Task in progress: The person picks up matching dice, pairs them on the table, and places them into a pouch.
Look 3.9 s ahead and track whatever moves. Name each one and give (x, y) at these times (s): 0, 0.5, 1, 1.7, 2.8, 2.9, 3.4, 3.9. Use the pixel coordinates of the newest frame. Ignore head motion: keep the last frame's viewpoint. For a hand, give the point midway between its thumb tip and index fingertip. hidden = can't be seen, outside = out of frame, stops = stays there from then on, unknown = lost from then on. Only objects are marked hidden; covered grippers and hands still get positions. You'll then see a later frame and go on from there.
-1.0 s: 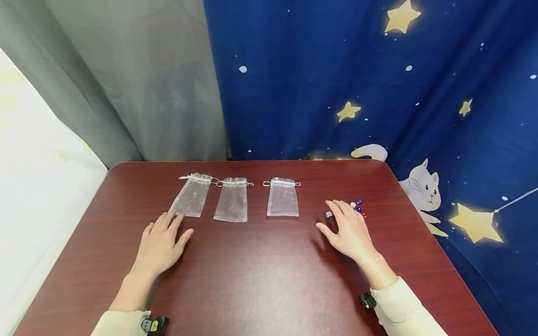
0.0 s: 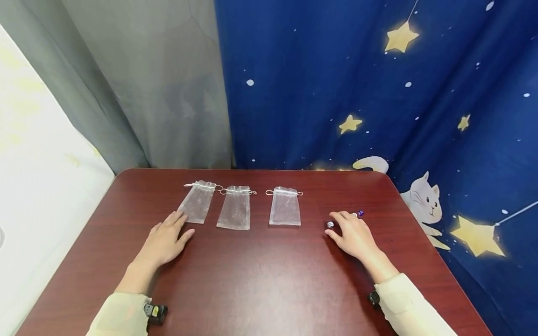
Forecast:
white die: (330, 225) (330, 225) (330, 225) (328, 226) (286, 232) (280, 235) (263, 249) (251, 254)
right hand: (324, 224) (321, 227) (322, 228) (321, 228) (278, 235) (273, 238) (256, 252) (246, 257)

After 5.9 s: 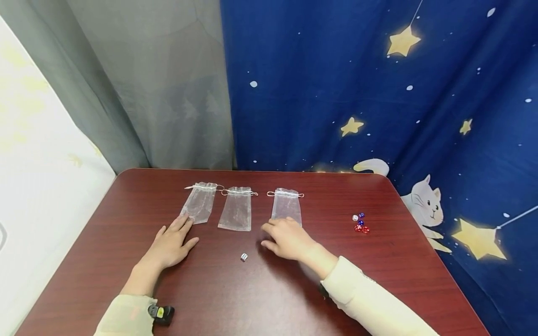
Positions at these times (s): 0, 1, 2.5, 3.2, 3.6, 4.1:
right hand: (257, 238) (278, 228) (311, 227) (322, 226) (328, 222) (335, 218)

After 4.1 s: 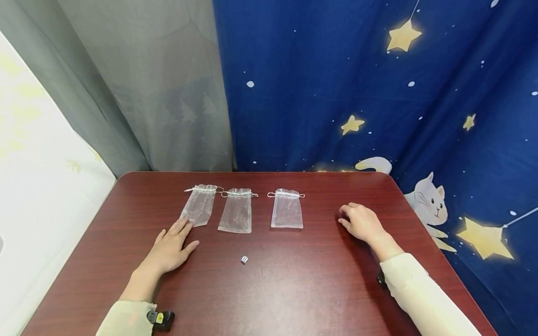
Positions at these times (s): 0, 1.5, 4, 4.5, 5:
white die: hidden (358, 218) (309, 222) (296, 228) (286, 236)
right hand: (337, 218) (350, 219) (300, 225) (288, 232) (277, 239)

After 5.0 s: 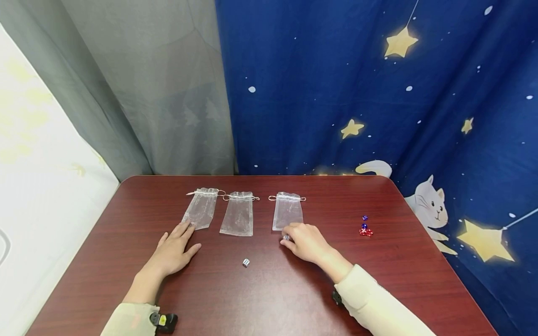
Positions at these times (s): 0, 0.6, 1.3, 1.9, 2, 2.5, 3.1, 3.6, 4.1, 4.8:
white die: (287, 238) (275, 248) (272, 252) stops
sheer white drawstring pouch: (201, 209) (201, 209) (201, 209) (201, 209) (201, 209) (201, 209) (200, 211) (201, 209) (204, 208) (214, 214)
right hand: (278, 241) (268, 252) (265, 258) (264, 248) (264, 246) (264, 238) (266, 239) (264, 239) (263, 239) (255, 234)

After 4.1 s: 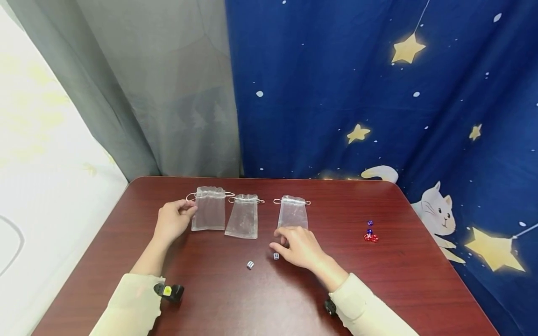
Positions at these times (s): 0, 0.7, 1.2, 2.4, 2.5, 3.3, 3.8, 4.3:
sheer white drawstring pouch: (209, 209) (220, 215) (235, 222) (238, 224) (236, 223) (221, 225) stops
left hand: (190, 207) (201, 216) (214, 223) (220, 222) (218, 221) (200, 216) (199, 218) (200, 220)
right hand: (268, 242) (259, 236) (248, 225) (245, 225) (244, 226) (246, 243) (241, 263) (241, 269)

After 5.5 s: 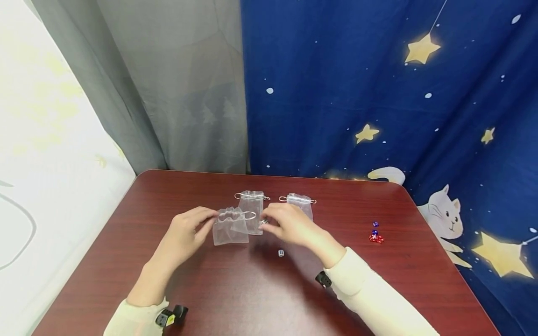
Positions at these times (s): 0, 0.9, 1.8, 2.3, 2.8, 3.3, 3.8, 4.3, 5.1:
white die: (264, 222) (253, 206) (235, 247) (235, 247) (237, 241) (234, 237) (234, 240) (233, 240) (238, 241)
sheer white drawstring pouch: (230, 227) (245, 230) (244, 234) (245, 232) (246, 227) stops
left hand: (210, 218) (225, 221) (226, 223) (233, 222) (228, 222) (223, 217) stops
right hand: (255, 225) (245, 210) (241, 214) (246, 216) (253, 215) (271, 223) (273, 239) (275, 248) (275, 255)

